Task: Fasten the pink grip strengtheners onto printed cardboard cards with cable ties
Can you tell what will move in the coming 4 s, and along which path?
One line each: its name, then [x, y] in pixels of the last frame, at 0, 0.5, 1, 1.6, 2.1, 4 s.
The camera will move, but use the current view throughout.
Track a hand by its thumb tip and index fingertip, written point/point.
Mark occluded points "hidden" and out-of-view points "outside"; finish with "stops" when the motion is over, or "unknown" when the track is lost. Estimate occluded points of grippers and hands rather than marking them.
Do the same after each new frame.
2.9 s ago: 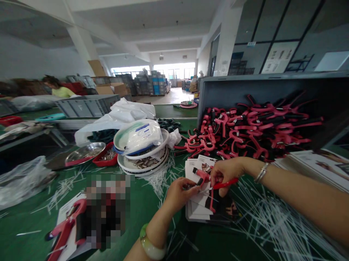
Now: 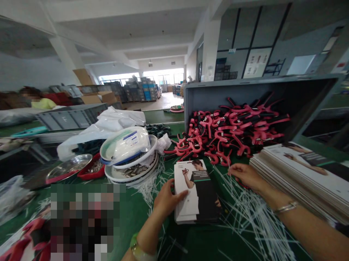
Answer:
printed cardboard card: [195, 188] [187, 180] [195, 181] [194, 182] [196, 182] [181, 184]
white cable tie: [230, 173] [225, 171] [201, 172] [198, 182] hidden [189, 167]
left hand: [186, 191]/[177, 181] [176, 178]/[172, 178] [187, 181]/[181, 173] [187, 181]/[181, 174] [192, 184]/[186, 177] [177, 183]/[180, 176]
right hand: [227, 170]/[226, 174] [224, 164]/[227, 165] [207, 176]/[206, 178] [207, 184]/[207, 188] [200, 183]/[198, 184] [196, 160]/[194, 167]

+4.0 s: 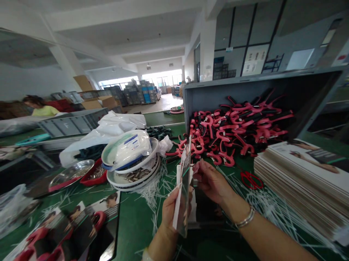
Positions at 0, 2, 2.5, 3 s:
printed cardboard card: [184, 187] [189, 174] [194, 182] [200, 195]
left hand: [181, 187]/[184, 179] [178, 184]/[176, 174] [182, 189]/[182, 179] [184, 197]/[186, 182]

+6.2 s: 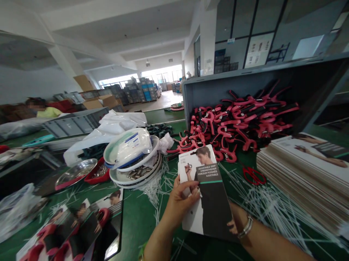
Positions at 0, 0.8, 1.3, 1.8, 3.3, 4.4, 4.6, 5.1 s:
printed cardboard card: [205, 191] [199, 197] [170, 201] [170, 199] [208, 195] [196, 189] [195, 186] [193, 178]
white cable tie: [196, 183] [190, 180] [185, 177] [179, 188] hidden hidden hidden [190, 159]
white cable tie: hidden hidden hidden hidden hidden [253, 180] [253, 177] [209, 181]
left hand: [199, 193]/[197, 183] [193, 190]/[194, 186] [178, 191]/[181, 186] [177, 190]/[179, 182] [200, 192]/[186, 179] [186, 194]/[178, 180] [185, 190]/[177, 179] [185, 187]/[179, 175]

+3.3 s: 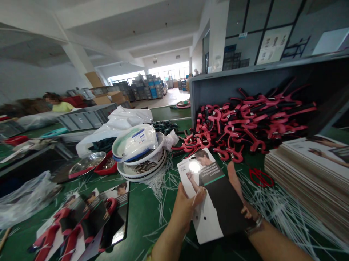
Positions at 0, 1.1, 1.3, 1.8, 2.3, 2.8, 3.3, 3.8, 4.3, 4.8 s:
printed cardboard card: [213, 193] [200, 187] [199, 183] [197, 175] [194, 175] [193, 174] [192, 172] [195, 173] [205, 176] [202, 164]
white cable tie: hidden [260, 182] [261, 179] [215, 179] [200, 184] [194, 188] hidden hidden hidden [213, 171]
left hand: [205, 190]/[191, 177] [190, 191]/[183, 177] [189, 187]/[182, 176] [189, 184]/[184, 172] [187, 181]/[182, 172] [185, 182]/[183, 174] [189, 181]/[190, 179] [196, 184]/[193, 184] [202, 176]/[201, 176] [211, 169]/[215, 175]
right hand: [224, 163]/[199, 163] [258, 181]/[257, 187] [260, 167]/[262, 174] [209, 173]/[211, 174] [203, 183]/[200, 186] [202, 186]/[202, 190] [200, 183]/[197, 186] [207, 203]/[198, 186] [216, 181]/[212, 173] [220, 174]/[215, 172]

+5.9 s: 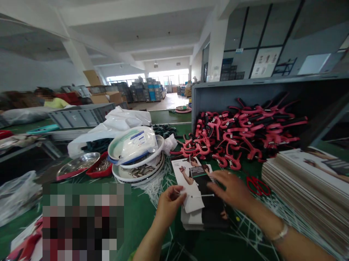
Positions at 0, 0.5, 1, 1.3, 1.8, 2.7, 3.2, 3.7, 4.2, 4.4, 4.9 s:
printed cardboard card: [195, 183] [202, 192] stops
white cable tie: [191, 164] hidden hidden hidden hidden hidden hidden [206, 178] stops
white cable tie: [205, 196] [206, 202] [207, 204] stops
pink and black grip strengthener: hidden hidden hidden [227, 153] [233, 146] [201, 186] [203, 184] [204, 186] stops
left hand: [188, 191]/[184, 188] [186, 196]/[184, 182] [187, 194]/[185, 182] [187, 194]/[184, 181] [187, 195]/[185, 181] [180, 182]/[181, 175] [205, 169]/[206, 170] [203, 177]/[209, 176] stops
right hand: [213, 180]/[210, 173] [228, 152]/[224, 153] [241, 141]/[241, 140] [231, 156]/[222, 150] [231, 141]/[231, 139] [211, 188]/[206, 184] [204, 180]/[202, 182] [206, 181]/[205, 184] stops

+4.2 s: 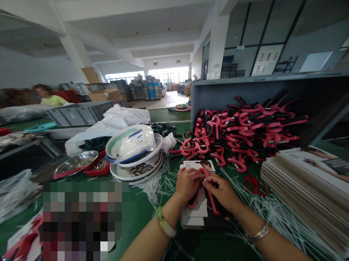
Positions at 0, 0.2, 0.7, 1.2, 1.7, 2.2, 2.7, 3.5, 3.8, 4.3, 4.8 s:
white cable tie: [205, 205] [205, 205] [205, 205] [205, 205] [205, 205] [205, 205] [205, 205] [205, 205] [201, 195] [189, 194] [190, 187]
left hand: [202, 178]/[207, 178] [202, 177]/[207, 177] [201, 179]/[207, 178] [205, 181]/[206, 181] [201, 177]/[204, 179] [197, 185]/[199, 178] [198, 177]/[198, 176] [201, 207]/[204, 202] [202, 197]/[200, 196] [181, 194]/[182, 193] [186, 186]/[188, 185]
right hand: [203, 181]/[204, 185] [203, 181]/[205, 186] [202, 181]/[204, 185] [202, 182]/[205, 186] [201, 180]/[197, 178] [203, 184]/[199, 186] [205, 186]/[202, 191] [216, 206]/[208, 199] [206, 201]/[201, 196] [197, 189]/[196, 194] [194, 186]/[193, 190]

